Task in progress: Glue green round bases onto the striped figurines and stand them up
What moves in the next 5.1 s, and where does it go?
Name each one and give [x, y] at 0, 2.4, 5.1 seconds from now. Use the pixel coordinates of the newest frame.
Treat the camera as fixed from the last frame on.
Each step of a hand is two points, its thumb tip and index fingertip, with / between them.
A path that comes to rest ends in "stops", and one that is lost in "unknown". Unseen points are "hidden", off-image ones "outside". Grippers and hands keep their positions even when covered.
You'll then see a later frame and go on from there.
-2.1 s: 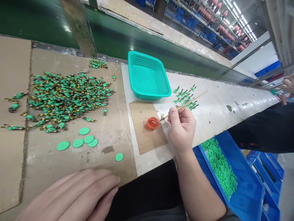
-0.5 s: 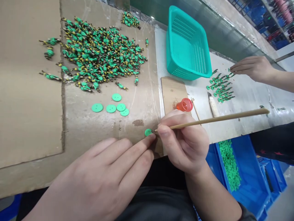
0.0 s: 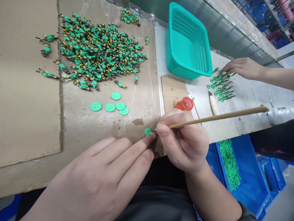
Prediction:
wooden glue applicator with needle tip: [208, 119] [223, 142] [220, 142]
right hand: [157, 129]/[159, 136] [197, 133]/[196, 133] [202, 133]/[201, 137]

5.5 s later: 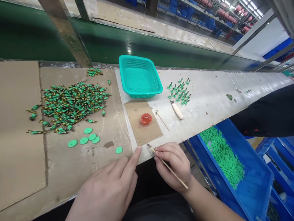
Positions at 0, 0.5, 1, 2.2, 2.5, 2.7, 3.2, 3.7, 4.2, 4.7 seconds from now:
wooden glue applicator with needle tip: [167, 166] [171, 160] [173, 162] [142, 134] [142, 135] [141, 136] [143, 135] [142, 135] [141, 132] [141, 133]
left hand: [129, 169]/[139, 152] [130, 167]/[139, 150] [130, 165]/[138, 150] [103, 178]/[115, 162] [104, 178]/[115, 163] [104, 180]/[114, 163] [105, 179]/[116, 159] [105, 179]/[116, 162] [105, 177]/[116, 160] [106, 176]/[115, 161]
right hand: [158, 157]/[153, 157] [162, 153]/[160, 152] [165, 152]/[161, 153] [116, 149]/[118, 154] [113, 151]/[117, 154] [113, 150]/[117, 154] [116, 150]/[118, 153] [114, 151]/[118, 154] [115, 148]/[119, 152] [115, 149]/[120, 152]

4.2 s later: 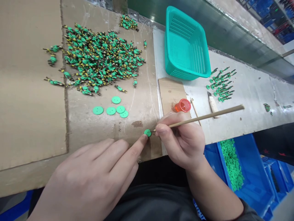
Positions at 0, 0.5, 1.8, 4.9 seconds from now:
wooden glue applicator with needle tip: [196, 120] [196, 120] [205, 124] [204, 128]
right hand: [154, 130]/[157, 136] [154, 130]/[158, 135] [159, 132]/[161, 137] [159, 134]/[160, 140]

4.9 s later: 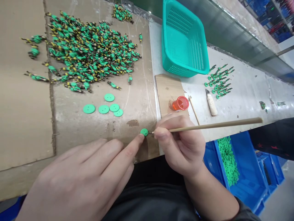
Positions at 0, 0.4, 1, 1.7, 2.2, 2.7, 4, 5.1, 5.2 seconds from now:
wooden glue applicator with needle tip: [203, 127] [199, 126] [213, 123] [208, 165] [180, 150] [175, 149] [170, 139] [207, 154] [207, 154]
green striped figurine: hidden hidden hidden hidden hidden hidden hidden [100, 148] [94, 150]
right hand: [155, 134]/[157, 140] [153, 134]/[156, 139] [165, 131]/[164, 136] [176, 145]/[169, 145] [159, 134]/[155, 139] [154, 134]/[150, 138] [147, 130]/[150, 134] [179, 146]/[183, 146] [180, 148]/[184, 147]

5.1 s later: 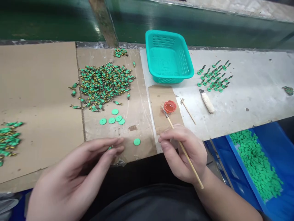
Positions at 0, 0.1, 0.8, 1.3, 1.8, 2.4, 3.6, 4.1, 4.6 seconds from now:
wooden glue applicator with needle tip: [182, 147] [184, 147] [172, 127] [176, 126] [185, 128] [155, 117] [148, 113] [145, 110] [128, 119]
green striped figurine: [111, 148] [107, 149] [133, 142] [133, 142] [136, 141] [140, 140] hidden [137, 140] [137, 141]
left hand: [109, 153]/[114, 145] [108, 153]/[112, 149] [122, 146]/[128, 142] [125, 146]/[127, 145] [130, 147]/[134, 144] [135, 144]/[139, 143] [135, 143]/[138, 141] [133, 143]/[132, 140] [132, 144]/[130, 139]
right hand: [163, 143]/[159, 141] [164, 144]/[160, 142] [166, 144]/[160, 142] [166, 143]/[178, 142] [164, 142]/[167, 135] [157, 140]/[151, 141] [146, 138]/[142, 141] [147, 138]/[141, 144] [148, 139]/[132, 139]

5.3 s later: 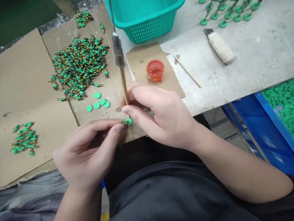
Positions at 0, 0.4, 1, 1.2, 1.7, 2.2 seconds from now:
wooden glue applicator with needle tip: [121, 64] [117, 72] [105, 74] [113, 67] [142, 71] [146, 79]
green round base: [129, 122] [129, 122] [129, 122] [129, 122] [116, 126] [115, 129]
green striped figurine: [125, 123] [126, 121] [125, 123] [125, 123] [105, 123] [101, 127]
left hand: [120, 126]/[118, 122] [121, 125]/[120, 122] [120, 126]/[120, 123] [120, 126]/[119, 122] [99, 120]/[98, 121] [95, 122]/[97, 125]
right hand: [120, 109]/[124, 117] [121, 111]/[123, 118] [118, 114]/[117, 124] [121, 109]/[121, 123] [124, 104]/[123, 110] [123, 110]/[125, 116]

